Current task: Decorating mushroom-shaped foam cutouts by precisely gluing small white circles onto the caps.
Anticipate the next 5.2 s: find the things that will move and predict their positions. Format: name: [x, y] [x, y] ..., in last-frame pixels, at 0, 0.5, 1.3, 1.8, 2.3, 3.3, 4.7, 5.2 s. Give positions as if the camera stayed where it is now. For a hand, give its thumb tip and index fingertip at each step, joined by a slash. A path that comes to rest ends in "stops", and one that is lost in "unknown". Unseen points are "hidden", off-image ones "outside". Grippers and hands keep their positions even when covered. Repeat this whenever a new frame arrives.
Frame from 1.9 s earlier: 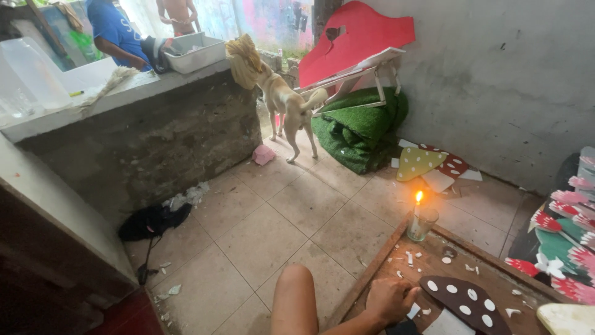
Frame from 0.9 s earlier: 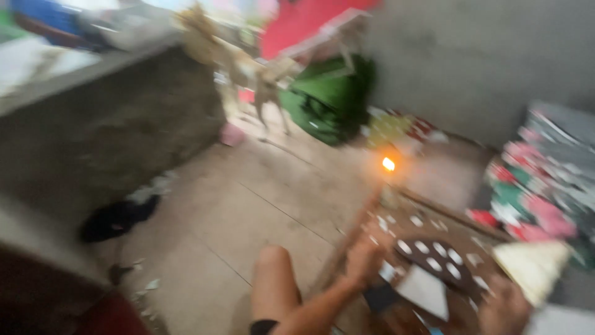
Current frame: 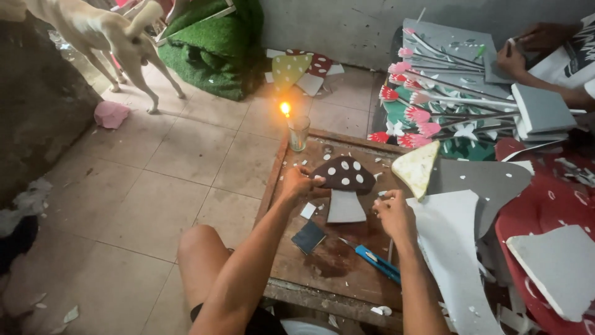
blue utility knife: [374, 261] [365, 253] [340, 248] [321, 246] [324, 224] [303, 219] [307, 231] [297, 219]
small white foam piece: [308, 211] [309, 212] [292, 195] [288, 197] [303, 209] [303, 209] [289, 203] [288, 208]
left hand: [325, 181]/[310, 174] [307, 218]/[299, 207] [291, 196]/[289, 193] [286, 201]/[286, 196] [300, 211]/[302, 203] [300, 211]/[299, 210] [290, 203]/[291, 200] [289, 208]/[289, 202]
right hand: [378, 202]/[384, 198] [372, 251]/[378, 249] [340, 257]/[347, 255] [317, 253]/[319, 231] [327, 236]/[328, 221] [312, 237]/[314, 216] [324, 228]/[332, 218] [315, 215]/[318, 205]

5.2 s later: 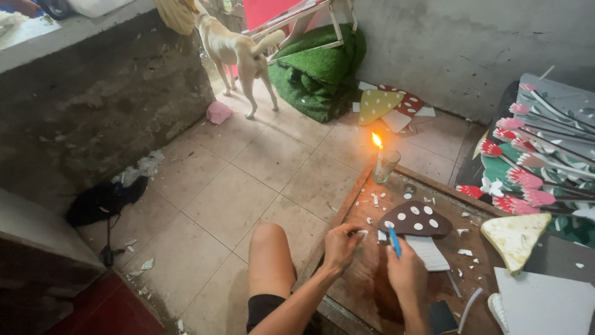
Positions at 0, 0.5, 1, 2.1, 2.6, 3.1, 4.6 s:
blue utility knife: [394, 242] [395, 257] [385, 249] [388, 244] stops
small white foam piece: [362, 233] [368, 236] [369, 234] [374, 234] [373, 236] [372, 232] [374, 232]
right hand: [388, 248]/[392, 240] [393, 269]/[397, 250] [385, 265]/[387, 250] stops

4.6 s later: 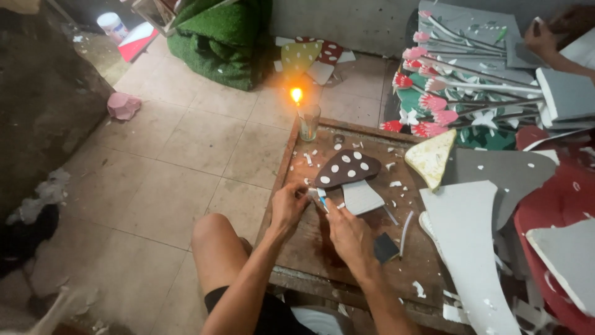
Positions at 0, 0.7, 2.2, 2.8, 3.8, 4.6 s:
blue utility knife: [324, 202] [320, 206] [319, 210] [333, 206] [321, 203] [328, 215]
right hand: [328, 218]/[325, 203] [326, 220]/[323, 206] [321, 225]/[325, 209] [336, 218]/[334, 202] [330, 218]/[325, 205] [331, 225]/[331, 214]

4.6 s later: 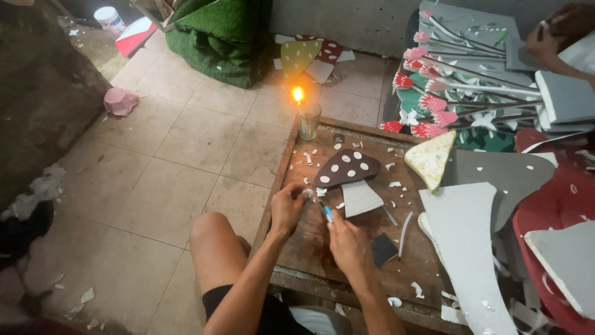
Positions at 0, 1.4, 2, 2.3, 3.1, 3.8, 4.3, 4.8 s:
blue utility knife: [328, 214] [321, 199] [320, 197] [318, 198] [319, 200] [320, 204] [321, 214] [320, 204]
right hand: [331, 224]/[330, 213] [328, 211]/[323, 199] [328, 212]/[324, 204] [323, 212]/[321, 203] [326, 213]/[322, 200] [324, 218]/[324, 206] [325, 224]/[328, 211] [322, 218]/[321, 203]

